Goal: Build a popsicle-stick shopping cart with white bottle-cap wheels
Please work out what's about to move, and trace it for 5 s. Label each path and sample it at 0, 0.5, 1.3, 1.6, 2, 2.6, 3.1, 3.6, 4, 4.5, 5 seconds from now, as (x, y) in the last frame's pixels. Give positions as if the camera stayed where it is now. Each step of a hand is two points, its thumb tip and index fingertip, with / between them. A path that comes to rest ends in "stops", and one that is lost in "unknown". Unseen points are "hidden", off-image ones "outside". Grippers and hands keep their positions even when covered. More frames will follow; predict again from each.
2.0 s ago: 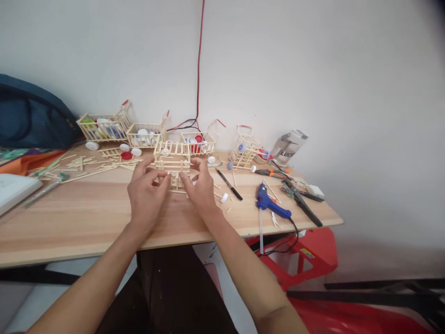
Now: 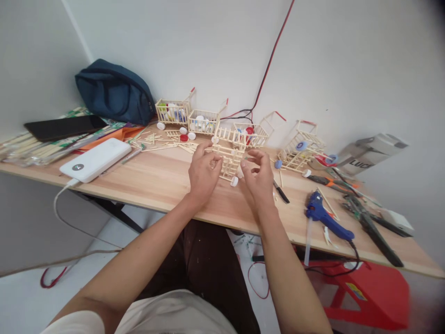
left hand: (219, 160)/(221, 162) (218, 160)/(222, 162) (210, 163)/(214, 163) (207, 177)/(210, 172) (207, 177)/(210, 173) (207, 176)/(209, 171) (208, 175)/(207, 171) (203, 171)/(204, 168) (191, 163)/(199, 165) (195, 160)/(199, 170) (196, 148)/(195, 164)
right hand: (242, 164)/(249, 153) (233, 186)/(237, 165) (237, 182)/(237, 176) (235, 183)/(236, 178) (235, 182)/(237, 177) (235, 182)/(236, 176) (232, 182)/(237, 176) (231, 182)/(237, 175) (232, 180)/(239, 172) (233, 179)/(239, 169) (234, 178)/(240, 166)

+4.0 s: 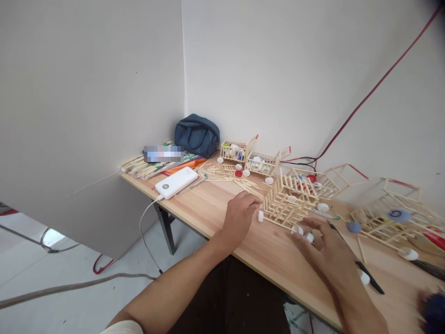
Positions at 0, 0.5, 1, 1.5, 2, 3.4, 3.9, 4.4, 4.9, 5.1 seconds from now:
stick axle with white bottle-cap wheels: (312, 239) (312, 239) (312, 239) (312, 239) (312, 239) (312, 239) (312, 239) (329, 252) (326, 254) (333, 260)
left hand: (255, 203)/(264, 207) (261, 202)/(263, 212) (265, 191)/(260, 205) (267, 185)/(274, 187) (262, 183)/(272, 184) (293, 205)/(298, 201) (286, 204)/(293, 201) (291, 205)/(298, 201) stops
right hand: (296, 232)/(303, 223) (297, 231)/(303, 220) (299, 230)/(304, 217) (298, 229)/(305, 215) (302, 225)/(311, 211) (312, 215)/(306, 209) (349, 241)/(338, 233) (335, 264)/(325, 256) (347, 268)/(342, 262) (356, 271)/(351, 270)

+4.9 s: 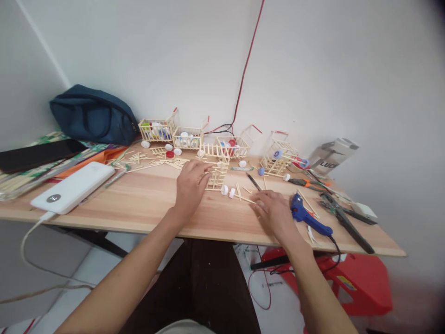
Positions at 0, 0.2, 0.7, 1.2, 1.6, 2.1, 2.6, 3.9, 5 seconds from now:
stick axle with white bottle-cap wheels: (247, 199) (250, 201) (234, 171) (223, 172) (222, 169) (220, 170) (223, 175) (225, 174) (257, 190)
left hand: (209, 172)/(213, 166) (208, 172)/(213, 165) (213, 172)/(216, 171) (211, 170)/(211, 173) (211, 170)/(212, 171) (211, 171)/(211, 172) (210, 171)/(214, 171) (207, 174)/(210, 170) (206, 181)/(209, 182)
right hand: (255, 203)/(252, 201) (259, 203)/(257, 204) (235, 173)/(233, 174) (226, 174)/(224, 173) (225, 171)/(221, 171) (224, 173)/(220, 171) (226, 176)/(222, 175) (227, 175)/(224, 168) (257, 185)/(255, 184)

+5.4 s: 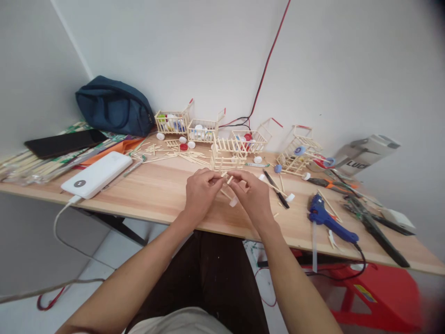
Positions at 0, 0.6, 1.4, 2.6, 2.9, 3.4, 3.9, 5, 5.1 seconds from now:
short wooden stick: (224, 175) (226, 178) (225, 177) (220, 171) (208, 168) (212, 169) (212, 170) hidden hidden
short wooden stick: (229, 179) (232, 181) (232, 180) (235, 176) (235, 173) (234, 171) (233, 171) (235, 171) (236, 173)
left hand: (221, 179)/(222, 182) (221, 177)/(226, 177) (222, 178)/(227, 173) (220, 174)/(223, 172) (211, 172)/(213, 168) (217, 173)/(214, 164) (222, 173)/(213, 167) stops
right hand: (230, 180)/(227, 175) (227, 180)/(223, 179) (229, 180)/(224, 181) (231, 176)/(229, 177) (232, 172)/(230, 174) (231, 170)/(232, 175) (231, 171)/(233, 176) (234, 172)/(235, 177) (234, 174)/(236, 180)

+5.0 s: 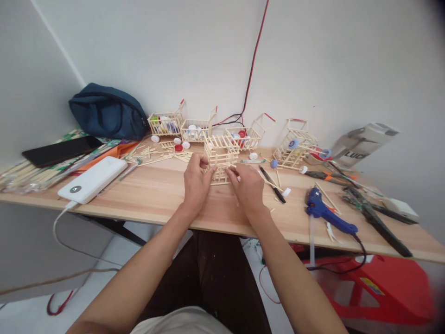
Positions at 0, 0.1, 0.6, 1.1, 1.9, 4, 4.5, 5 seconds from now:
stick axle with white bottle-cap wheels: (218, 184) (218, 184) (218, 184) (218, 184) (222, 189) (177, 183) stops
blue hot glue gun: (323, 211) (323, 211) (323, 211) (323, 206) (386, 219) (242, 181) (250, 186) (251, 189)
short wooden stick: (230, 169) (232, 171) (230, 174) (249, 185) (249, 185) hidden hidden hidden
left hand: (215, 168)/(208, 165) (215, 169)/(208, 163) (215, 166)/(208, 162) (214, 166)/(207, 161) (216, 180)/(217, 180) (206, 164)/(207, 157) (211, 163)/(209, 156) (215, 162)/(212, 156)
right hand: (228, 169)/(230, 175) (228, 172)/(230, 177) (229, 179)/(230, 180) (328, 208)/(325, 200) (375, 215)/(368, 214) (233, 187)/(233, 189) (242, 191)/(236, 194) (244, 196)/(236, 199)

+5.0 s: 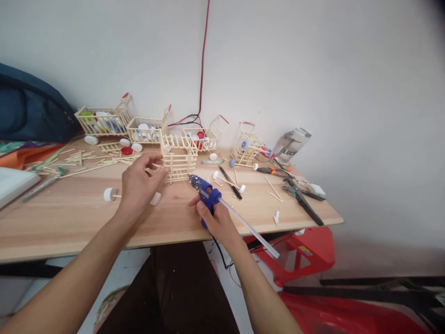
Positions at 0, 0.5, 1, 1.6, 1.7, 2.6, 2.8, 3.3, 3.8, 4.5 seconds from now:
blue hot glue gun: (207, 193) (206, 189) (206, 189) (205, 191) (206, 192) (201, 188) (201, 189) (197, 189) stops
right hand: (199, 202)/(193, 205) (199, 199)/(191, 205) (199, 198)/(191, 205) (198, 201)/(190, 204) (198, 202)/(190, 204) (192, 199)/(187, 203) (192, 199)/(185, 204) (187, 198)/(183, 201) stops

